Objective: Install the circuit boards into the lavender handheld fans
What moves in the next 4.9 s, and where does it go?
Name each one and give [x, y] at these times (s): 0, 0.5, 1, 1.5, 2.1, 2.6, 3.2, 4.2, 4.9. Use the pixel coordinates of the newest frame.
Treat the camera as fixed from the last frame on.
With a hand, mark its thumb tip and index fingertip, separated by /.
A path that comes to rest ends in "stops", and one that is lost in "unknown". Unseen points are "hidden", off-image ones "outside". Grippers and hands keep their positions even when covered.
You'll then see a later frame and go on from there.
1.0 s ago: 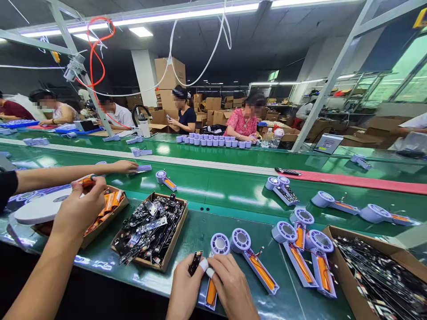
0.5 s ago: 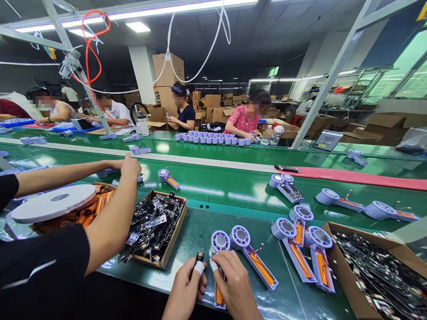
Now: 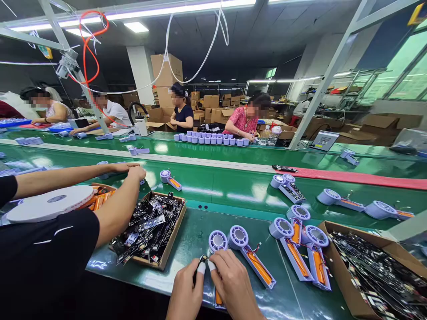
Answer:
left hand: [203, 266]/[208, 273] [201, 271]/[210, 274] [206, 267]/[209, 279] [201, 269]/[203, 254] [197, 276]/[214, 261] [200, 266]/[203, 255] [204, 270]/[208, 261] [196, 275]/[203, 253] [199, 274]/[205, 252]
right hand: [218, 266]/[208, 266] [218, 264]/[208, 265] [216, 262]/[206, 264] [234, 276]/[225, 261] [214, 255]/[209, 257] [220, 266]/[208, 262] [215, 264]/[208, 268] [218, 275]/[211, 270] [215, 265]/[213, 266]

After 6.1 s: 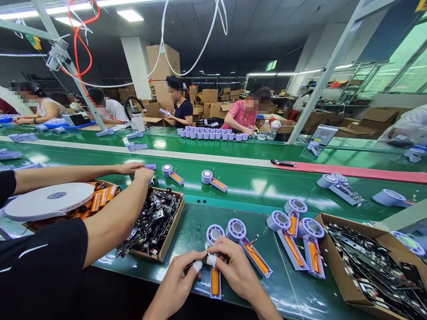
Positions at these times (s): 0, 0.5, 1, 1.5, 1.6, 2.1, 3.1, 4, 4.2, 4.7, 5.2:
lavender handheld fan with orange battery: [216, 258] [212, 259] [212, 259] [215, 267] [216, 266] [215, 266] [213, 262] [218, 261] [214, 262] [216, 257] [214, 256]
narrow black circuit board: [199, 262] [195, 262] [221, 297] [230, 307] [233, 305] [237, 296] [226, 301] [233, 282] [231, 285] [231, 282] [221, 282]
left hand: [200, 264]/[205, 255] [201, 259]/[204, 253] [201, 266]/[208, 261] [224, 272]/[225, 261] [223, 270]/[224, 258] [222, 264]/[221, 255] [215, 263]/[215, 252] [218, 263]/[215, 249] [215, 261]/[214, 250] [214, 264]/[210, 246] [210, 256]/[206, 245]
right hand: [211, 257]/[203, 259] [228, 244]/[219, 245] [213, 263]/[211, 252] [225, 265]/[221, 267] [229, 263]/[224, 265] [229, 257]/[223, 258] [223, 301]/[221, 300] [228, 273]/[227, 289] [222, 283]/[223, 268] [222, 279]/[219, 258] [226, 298]/[216, 255]

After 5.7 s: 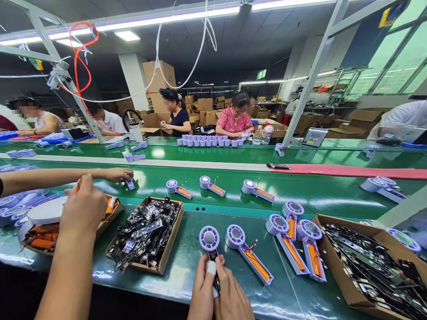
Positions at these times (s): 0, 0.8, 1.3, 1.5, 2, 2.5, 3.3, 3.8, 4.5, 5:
lavender handheld fan with orange battery: [211, 260] [217, 255] [211, 248] stops
lavender handheld fan with orange battery: [248, 253] [248, 253] [245, 255] [243, 259] [238, 258] [242, 275] [241, 272] [240, 274] stops
narrow black circuit board: [216, 276] [220, 265] [203, 258] stops
narrow black circuit board: hidden hidden [192, 225] [227, 281] [211, 284] [236, 279] [222, 271] [215, 272] [221, 272] [223, 268]
left hand: [213, 263]/[212, 253] [184, 195]/[180, 191] [189, 216]/[194, 217] [231, 253]/[234, 256] [220, 278]/[219, 263] [245, 278]/[245, 281] [231, 269]/[235, 271] [229, 267]/[224, 262] [231, 267]/[234, 276] [231, 265]/[233, 275]
right hand: [223, 290]/[217, 260] [223, 278]/[224, 253] [251, 265]/[249, 246] [249, 270]/[244, 253] [250, 261]/[240, 255] [246, 259]/[239, 259] [248, 277]/[231, 262] [241, 276]/[230, 270] stops

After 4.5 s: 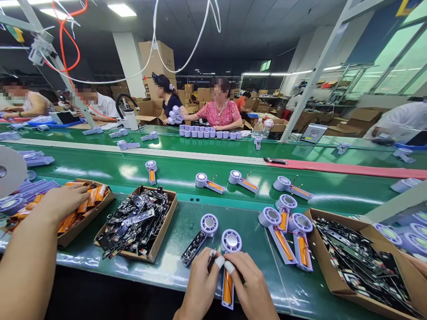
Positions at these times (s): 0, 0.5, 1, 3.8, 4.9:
left hand: [221, 257]/[224, 265] [221, 255]/[223, 264] [217, 260]/[221, 266] [217, 251]/[215, 263] [220, 265]/[229, 260]

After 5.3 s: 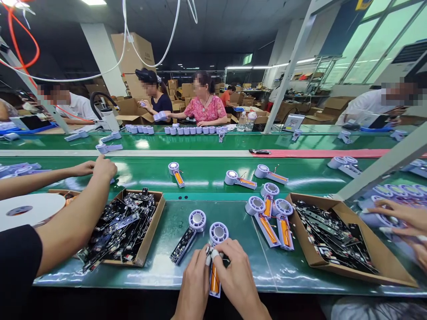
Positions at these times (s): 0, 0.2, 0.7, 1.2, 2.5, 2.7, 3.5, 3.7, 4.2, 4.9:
left hand: [208, 260]/[216, 247] [209, 259]/[216, 246] [209, 257]/[214, 244] [206, 258]/[210, 241] [208, 253]/[213, 242] [209, 254]/[214, 244] [206, 257]/[208, 239] stops

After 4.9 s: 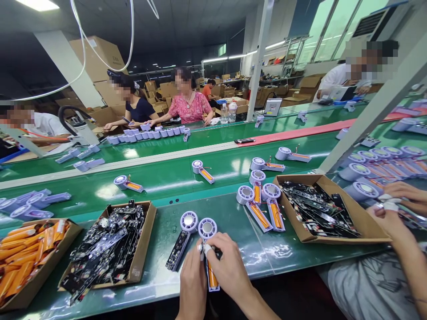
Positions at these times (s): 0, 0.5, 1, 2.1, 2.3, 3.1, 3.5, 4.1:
lavender handheld fan with orange battery: [210, 252] [210, 252] [210, 253] [208, 258] stops
narrow black circuit board: [202, 251] [201, 251] [199, 255] [194, 258] [193, 260] [194, 267] stops
left hand: [202, 257]/[203, 240] [200, 258]/[205, 242] [202, 256]/[208, 263] [195, 262]/[197, 246] [195, 264]/[196, 247] [194, 262]/[201, 263] [196, 260]/[202, 256] [197, 265]/[200, 254]
right hand: [211, 246]/[204, 255] [210, 247]/[202, 255] [212, 250]/[201, 250] [222, 255]/[216, 249] [220, 248]/[213, 247] [204, 255]/[196, 256] [206, 256]/[198, 260] [206, 253]/[199, 258]

